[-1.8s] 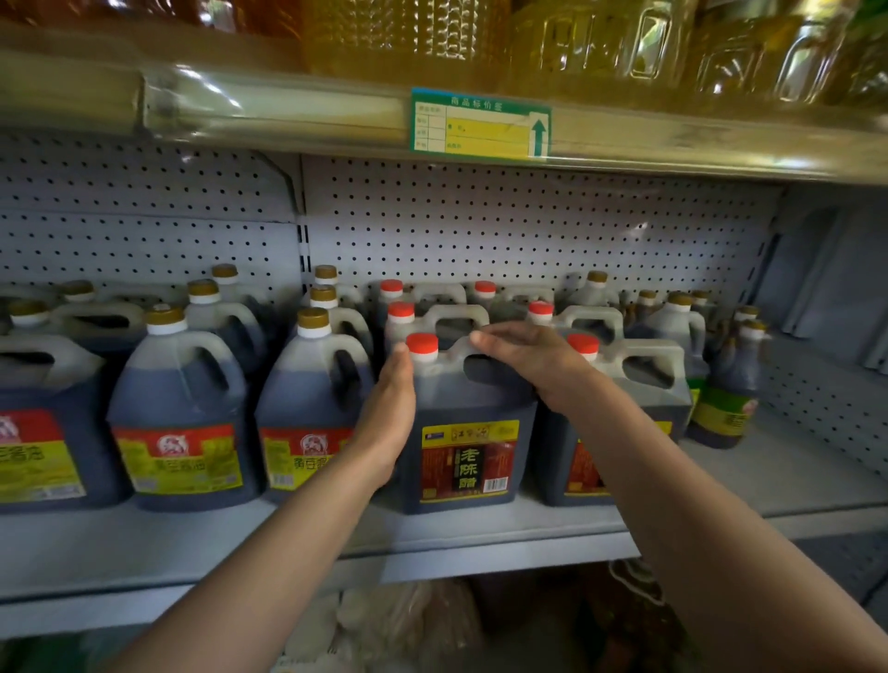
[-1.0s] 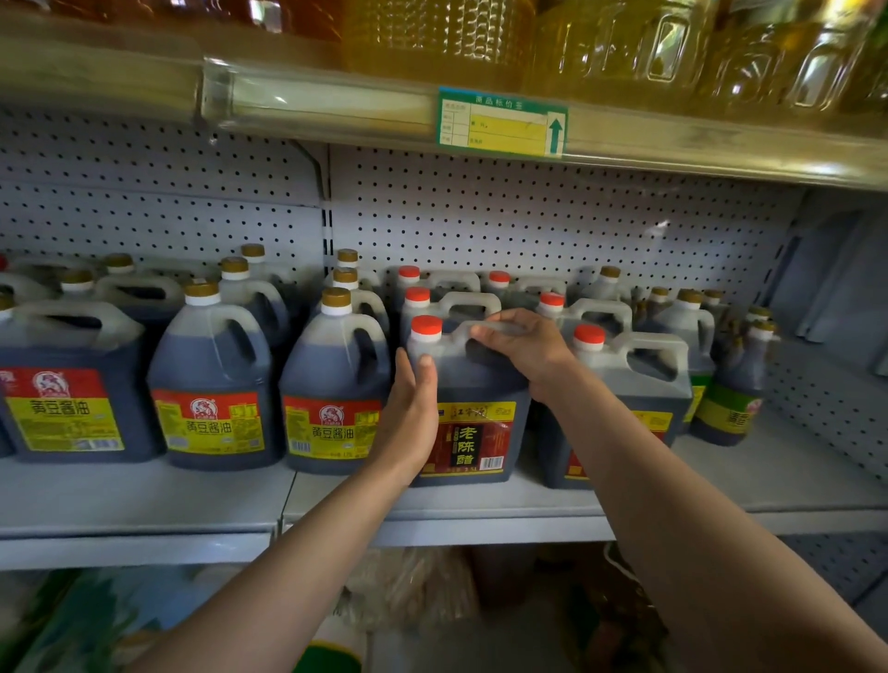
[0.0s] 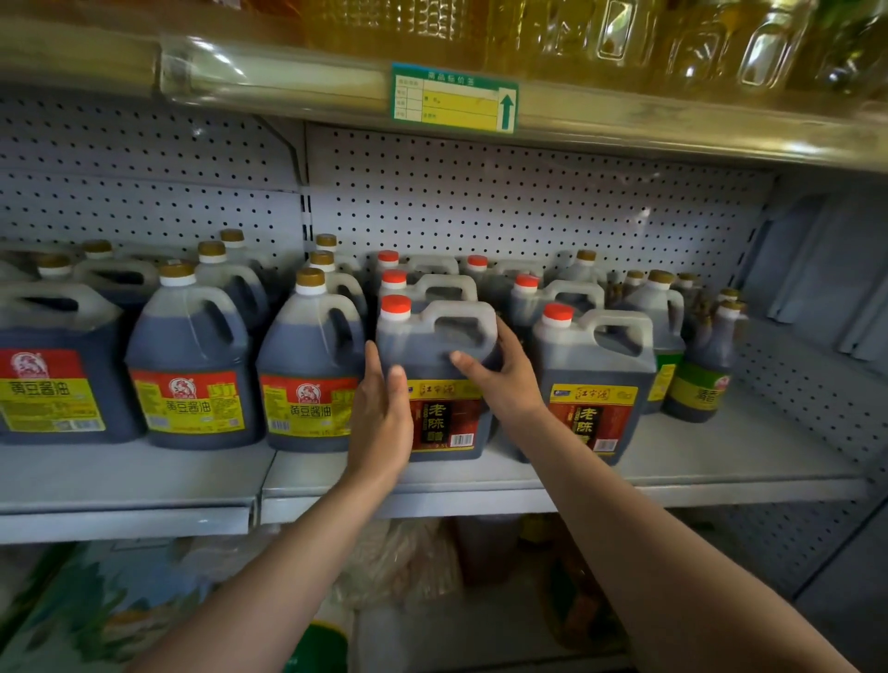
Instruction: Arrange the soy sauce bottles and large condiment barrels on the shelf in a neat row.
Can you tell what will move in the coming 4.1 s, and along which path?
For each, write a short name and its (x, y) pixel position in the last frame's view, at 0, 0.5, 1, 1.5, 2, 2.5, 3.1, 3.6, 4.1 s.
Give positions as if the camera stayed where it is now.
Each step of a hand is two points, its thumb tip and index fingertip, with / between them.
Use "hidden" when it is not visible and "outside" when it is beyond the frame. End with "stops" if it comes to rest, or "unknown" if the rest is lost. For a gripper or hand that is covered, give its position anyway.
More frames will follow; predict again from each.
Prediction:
red-capped aged vinegar jug: (436, 382) (435, 380) (431, 375) (430, 362) (431, 362) (433, 363) (432, 370) stops
left hand: (395, 365)/(368, 337) (413, 425)/(380, 394) (414, 411)/(376, 385) (401, 391)/(376, 372) (401, 391)/(369, 379) (401, 388)/(369, 384) (403, 397)/(368, 392) (394, 361)/(362, 343) (393, 238)/(403, 248)
right hand: (453, 354)/(483, 318) (459, 414)/(484, 390) (457, 405)/(481, 389) (454, 387)/(476, 381) (454, 392)/(477, 383) (453, 392)/(473, 382) (459, 402)/(471, 390) (471, 354)/(498, 350) (471, 260)/(465, 283)

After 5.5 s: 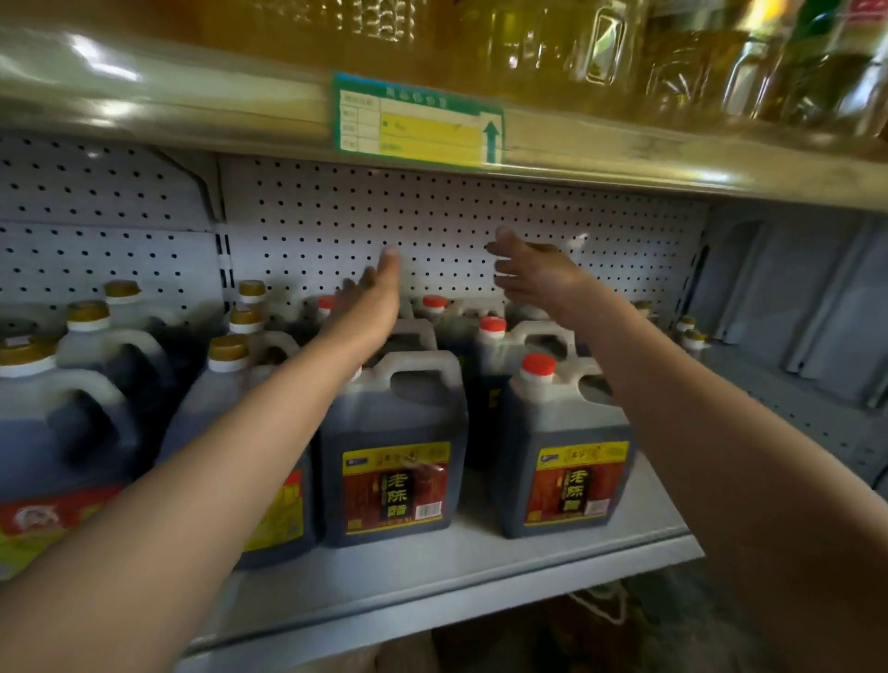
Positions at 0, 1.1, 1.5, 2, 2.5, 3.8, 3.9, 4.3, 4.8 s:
red-capped aged vinegar jug: (569, 445) (569, 445) (569, 445) (569, 445) (569, 445) (569, 443) (568, 443) (540, 441) (530, 435)
red-capped aged vinegar jug: (509, 389) (544, 376) (538, 376) (541, 375) (543, 377) (556, 385) stops
left hand: (395, 247)/(378, 267) (517, 291)/(496, 311) (510, 294)/(472, 309) (508, 295)/(470, 311) (506, 295)/(471, 313) (543, 432)/(508, 404) (538, 432)/(505, 405) (504, 456)/(477, 429) (510, 476)/(468, 450)
right hand: (493, 234)/(486, 257) (545, 322)/(540, 320) (532, 321)/(527, 321) (531, 319)/(525, 319) (528, 321)/(525, 323) (616, 468)/(596, 449) (611, 470)/(592, 450) (586, 466)/(573, 444) (573, 458)/(563, 440)

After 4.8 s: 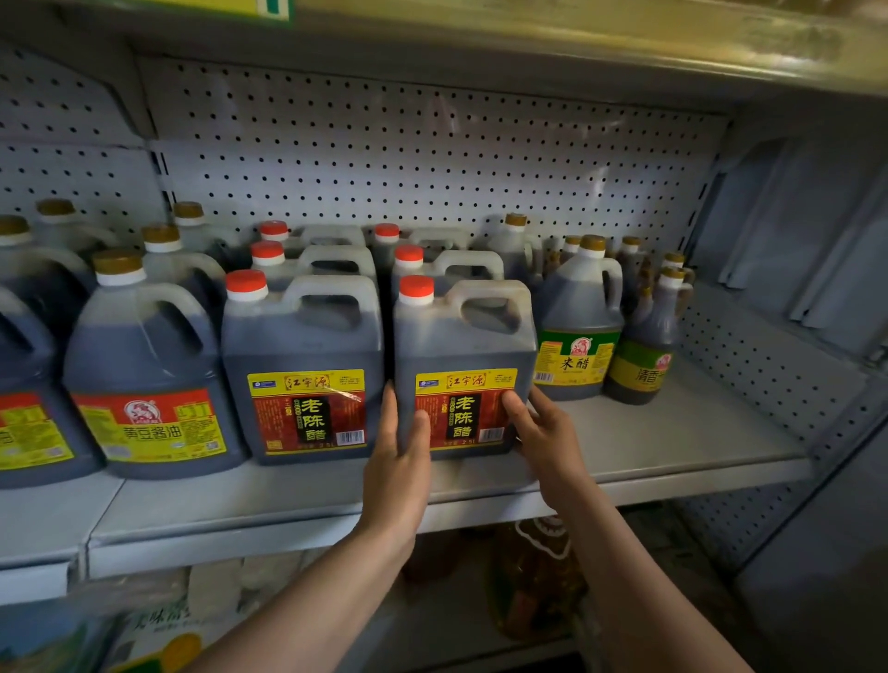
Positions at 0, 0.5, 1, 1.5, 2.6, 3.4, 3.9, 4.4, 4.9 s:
red-capped aged vinegar jug: (441, 308) (441, 308) (441, 308) (441, 308) (451, 293) (445, 298) (445, 300) (443, 303) (438, 296)
left hand: (419, 408)/(386, 380) (429, 416)/(385, 380) (426, 411)/(391, 373) (412, 203)/(404, 188) (447, 206)/(426, 228) (426, 248)/(407, 246) (417, 253)/(404, 248) (418, 250)/(405, 244) (417, 219)/(405, 227)
right hand: (505, 396)/(504, 378) (504, 393)/(500, 378) (503, 389)/(501, 377) (503, 243)/(501, 257) (478, 246)/(476, 260) (478, 247)/(477, 262) (478, 249)/(476, 257) (480, 249)/(478, 257) (514, 264)/(495, 289)

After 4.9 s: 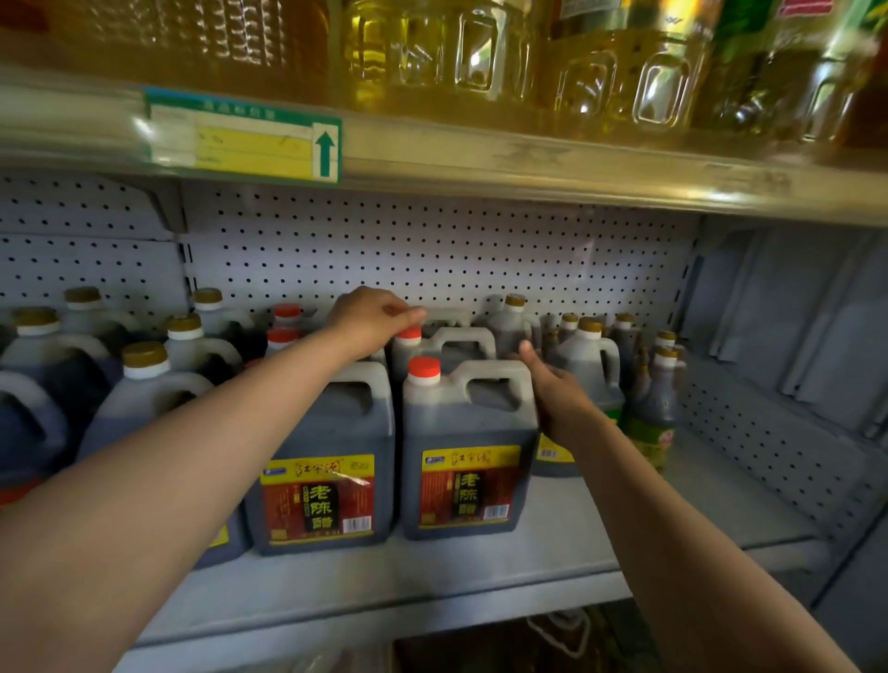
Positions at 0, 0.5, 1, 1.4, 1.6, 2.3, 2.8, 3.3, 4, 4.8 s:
gold-capped rice vinegar jug with green and yellow label: (580, 395) (580, 395) (580, 395) (580, 395) (580, 395) (580, 398) (577, 399) (565, 399) (554, 399) (545, 393)
left hand: (427, 309)/(414, 314) (436, 395)/(432, 367) (430, 393)/(428, 361) (528, 339)/(500, 295) (611, 367)/(584, 340) (561, 437)/(521, 419) (565, 445)/(520, 427) (568, 461)/(513, 433) (563, 460)/(507, 437) (555, 442)/(501, 433)
right hand: (517, 348)/(499, 370) (517, 415)/(515, 384) (514, 414)/(514, 384) (595, 383)/(596, 377) (613, 366)/(620, 354) (624, 437)/(619, 431) (614, 442)/(608, 428) (607, 443)/(598, 430) (598, 448)/(588, 431) (571, 433)/(570, 430)

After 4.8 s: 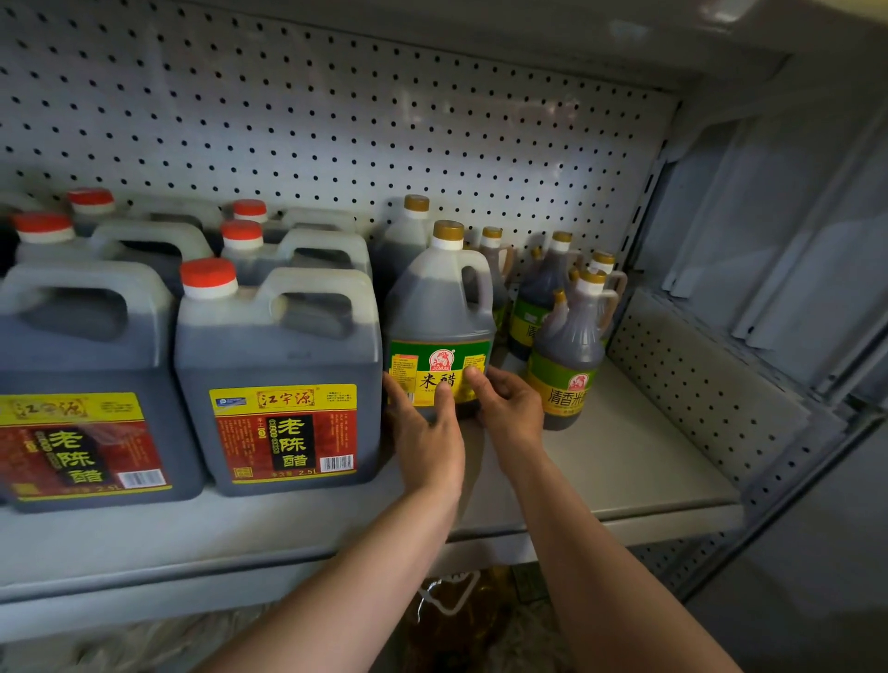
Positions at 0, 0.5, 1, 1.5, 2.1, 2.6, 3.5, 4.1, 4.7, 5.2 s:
small spouted vinegar bottle with green label: (569, 352) (569, 352) (569, 352) (569, 352) (569, 352) (556, 348) (508, 329) stops
small spouted vinegar bottle with green label: (594, 308) (594, 308) (594, 308) (594, 308) (594, 308) (594, 308) (594, 308) (594, 308) (585, 326) (573, 323)
left hand: (440, 381)/(380, 368) (424, 366)/(376, 353) (421, 369)/(376, 355) (426, 364)/(380, 345) (458, 374)/(443, 349) (543, 382)/(528, 362) (511, 375)/(493, 351) (503, 370)/(484, 348) (575, 365)/(562, 342) (569, 367)/(547, 342)
right hand: (469, 371)/(473, 368) (455, 358)/(462, 355) (455, 356)/(462, 356) (466, 352)/(471, 341) (534, 356)/(520, 360) (589, 368)/(559, 376) (545, 349)/(520, 360) (554, 351)/(526, 351) (617, 355)/(593, 342) (612, 353)/(589, 343)

